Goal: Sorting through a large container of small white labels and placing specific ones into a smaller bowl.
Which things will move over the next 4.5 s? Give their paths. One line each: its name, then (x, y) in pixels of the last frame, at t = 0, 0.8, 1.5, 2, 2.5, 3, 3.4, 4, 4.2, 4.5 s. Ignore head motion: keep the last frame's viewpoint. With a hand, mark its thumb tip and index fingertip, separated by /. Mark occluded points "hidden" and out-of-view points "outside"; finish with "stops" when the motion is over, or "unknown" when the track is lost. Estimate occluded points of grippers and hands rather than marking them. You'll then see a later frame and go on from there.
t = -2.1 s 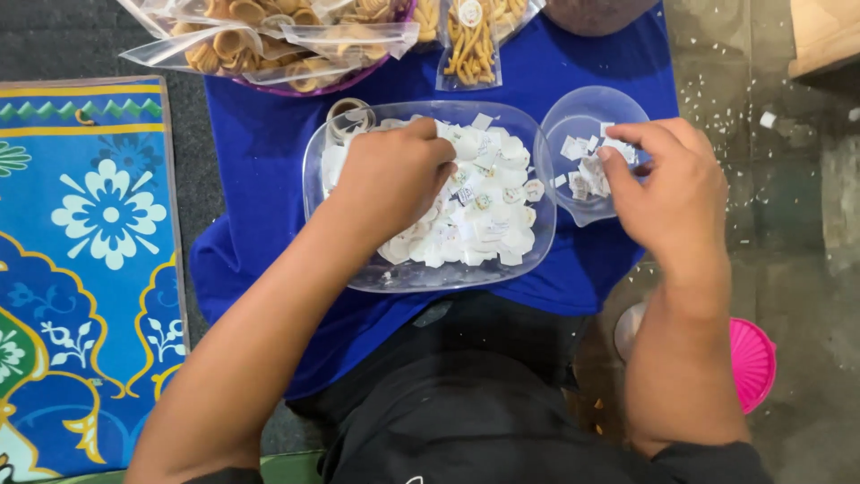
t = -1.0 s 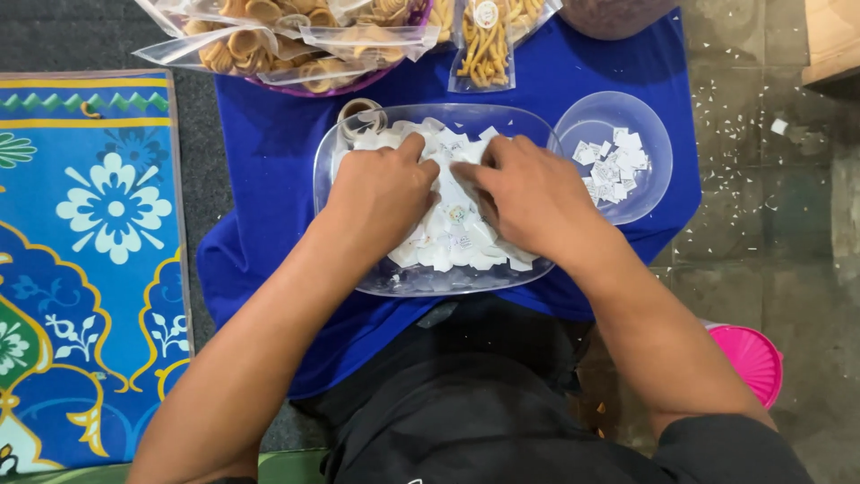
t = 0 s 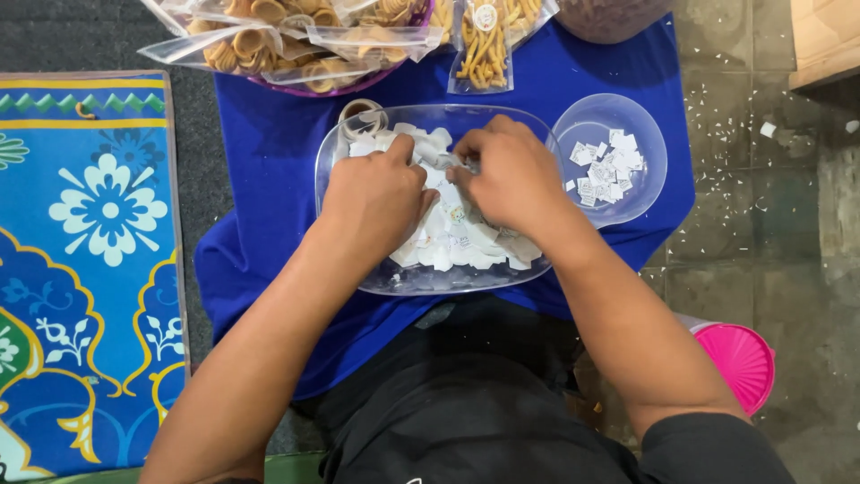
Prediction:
small bunch of white labels: (454, 164) (495, 153) (488, 160) (480, 171) (471, 159) (482, 157) (486, 168) (485, 174) stops
small square white label: hidden hidden hidden hidden (531, 178) (637, 145) hidden hidden hidden hidden
left hand: (422, 191)/(409, 182) (484, 174)/(480, 144) (471, 175)/(466, 161) (465, 176)/(465, 160) (466, 166)/(463, 161) (481, 161)/(475, 160) (478, 172)/(470, 166) (480, 176)/(475, 170) (483, 175)/(476, 169) (491, 179)/(481, 169)
right hand: (457, 172)/(466, 156) (496, 164)/(494, 162) (496, 163)/(498, 156) (494, 175)/(493, 160) (538, 163)/(535, 159) (657, 157)/(651, 145) (522, 166)/(533, 136) (527, 161)/(521, 173) (530, 160)/(518, 174) (523, 163)/(517, 173)

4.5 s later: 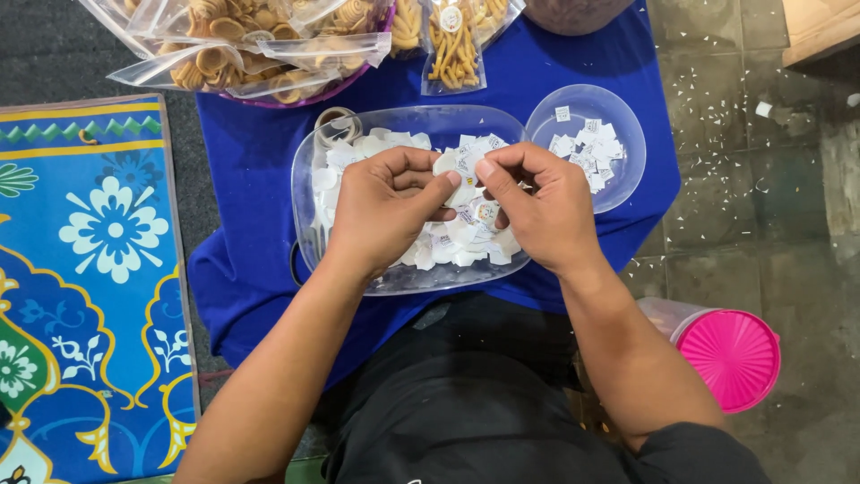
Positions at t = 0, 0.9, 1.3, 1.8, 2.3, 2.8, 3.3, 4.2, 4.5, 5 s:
small square white label: hidden (474, 182) (529, 165) hidden hidden hidden hidden hidden hidden hidden
left hand: (454, 177)/(447, 168) (457, 193)/(450, 184) (448, 191)/(444, 182) (449, 184)/(446, 180) (435, 174)/(440, 174) (421, 180)/(433, 164) (391, 206)/(413, 186) (422, 232)/(429, 208) (422, 233)/(428, 211) (413, 222)/(405, 204)
right hand: (484, 160)/(480, 170) (463, 194)/(472, 160) (530, 157)/(530, 158) (492, 190)/(494, 163) (466, 189)/(466, 169) (474, 181)/(471, 160) (502, 175)/(488, 168) (493, 208)/(489, 198) (481, 205)/(470, 190) (468, 204)/(479, 205)

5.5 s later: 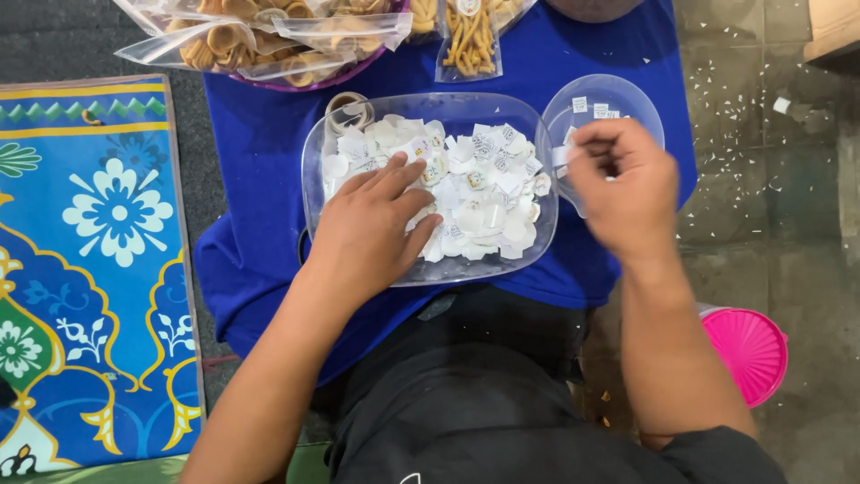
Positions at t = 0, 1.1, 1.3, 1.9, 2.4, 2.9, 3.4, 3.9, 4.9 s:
small clump of printed white labels: hidden hidden hidden hidden hidden hidden (403, 151) (434, 156) (451, 161)
left hand: (433, 219)/(427, 201) (368, 206)/(359, 196) (383, 226)/(373, 201) (401, 255)/(375, 222) (398, 257)/(359, 242) (401, 256)/(363, 238) (401, 244)/(370, 232) (426, 173)/(420, 167) (441, 172)/(436, 171)
right hand: (574, 155)/(573, 143) (454, 207)/(455, 189) (435, 201)/(431, 193) (401, 193)/(395, 140) (394, 196)/(384, 159) (377, 190)/(384, 168) (414, 148)/(401, 131) (445, 165)/(438, 139) (493, 153)/(489, 133)

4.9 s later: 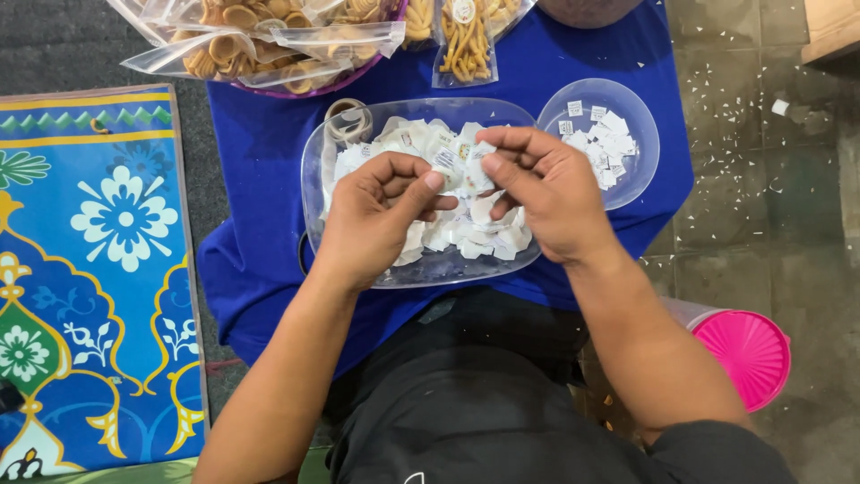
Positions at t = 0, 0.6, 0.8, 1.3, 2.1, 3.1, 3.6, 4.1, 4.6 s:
small clump of printed white labels: (446, 164) (446, 159) (439, 164) (446, 190) (438, 184) (451, 181) (447, 183) (448, 187) hidden
small square white label: (482, 155) (486, 156) (575, 131) hidden hidden hidden hidden hidden hidden
left hand: (437, 175)/(432, 174) (437, 173)/(429, 167) (431, 170)/(422, 168) (436, 187)/(430, 182) (427, 180)/(431, 173) (438, 187)/(441, 171) (436, 179)/(440, 174) (440, 184)/(448, 176) (430, 194)/(445, 174)
right hand: (488, 156)/(484, 136) (495, 158)/(494, 140) (577, 138)/(578, 116) (554, 141)/(546, 122) (603, 150)/(607, 132) (475, 175)/(474, 194) (517, 171)/(511, 183) (575, 145)/(570, 131) (483, 163)/(478, 171)

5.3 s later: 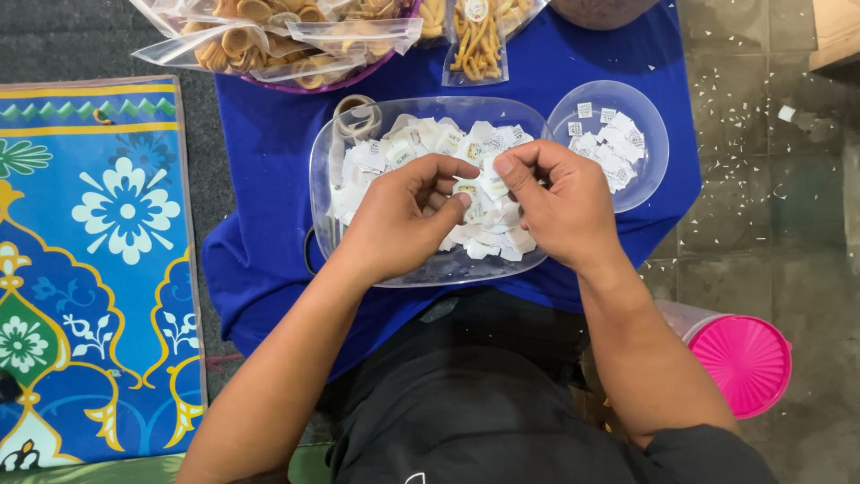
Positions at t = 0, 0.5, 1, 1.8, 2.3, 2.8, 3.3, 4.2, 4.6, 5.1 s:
small white printed label: (492, 171) (627, 131) (628, 135) (530, 173) hidden hidden hidden hidden hidden hidden
small square white label: hidden hidden hidden hidden hidden hidden hidden (471, 198) (500, 195) (611, 155)
left hand: (455, 201)/(470, 177) (466, 193)/(481, 176) (455, 191)/(467, 175) (408, 175)/(416, 153) (389, 176)/(394, 164) (381, 196)/(383, 192) (383, 201)/(383, 201) (455, 211)/(461, 185) (454, 191)/(462, 169) (410, 187)/(405, 189)
right hand: (506, 155)/(502, 171) (650, 112)/(650, 125) (649, 118)/(648, 140) (552, 135)/(543, 146) (647, 222)/(649, 198) (473, 190)/(478, 175) (489, 177)/(483, 180) (481, 204)/(473, 197) (512, 200)/(500, 171) (611, 150)/(609, 136)

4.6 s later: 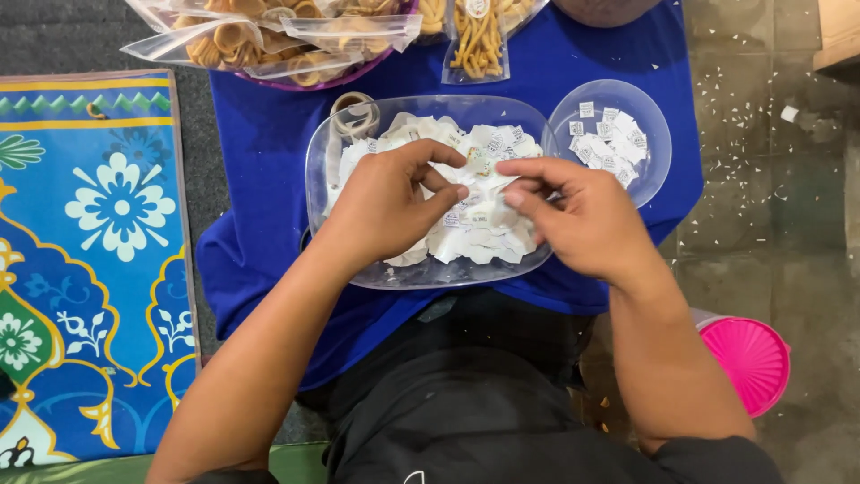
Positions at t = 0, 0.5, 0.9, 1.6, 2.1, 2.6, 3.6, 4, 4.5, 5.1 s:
small square white label: (500, 196) (614, 157) hidden hidden hidden hidden hidden hidden hidden hidden
small square QR label: hidden hidden hidden hidden hidden hidden (532, 180) (532, 190) (615, 146) hidden
left hand: (453, 193)/(462, 170) (408, 187)/(403, 189) (431, 223)/(440, 212) (452, 210)/(451, 194) (427, 203)/(434, 201) (426, 169)/(427, 166) (450, 187)/(459, 182) (437, 193)/(448, 188) (448, 191)/(448, 199) (421, 185)/(425, 181)
right hand: (513, 202)/(501, 173) (615, 152)/(612, 138) (485, 205)/(479, 191) (605, 160)/(607, 145) (558, 181)/(558, 171) (645, 174)/(690, 148) (536, 179)/(533, 158) (544, 189)/(542, 177) (634, 149)/(628, 141) (576, 182)/(572, 160)

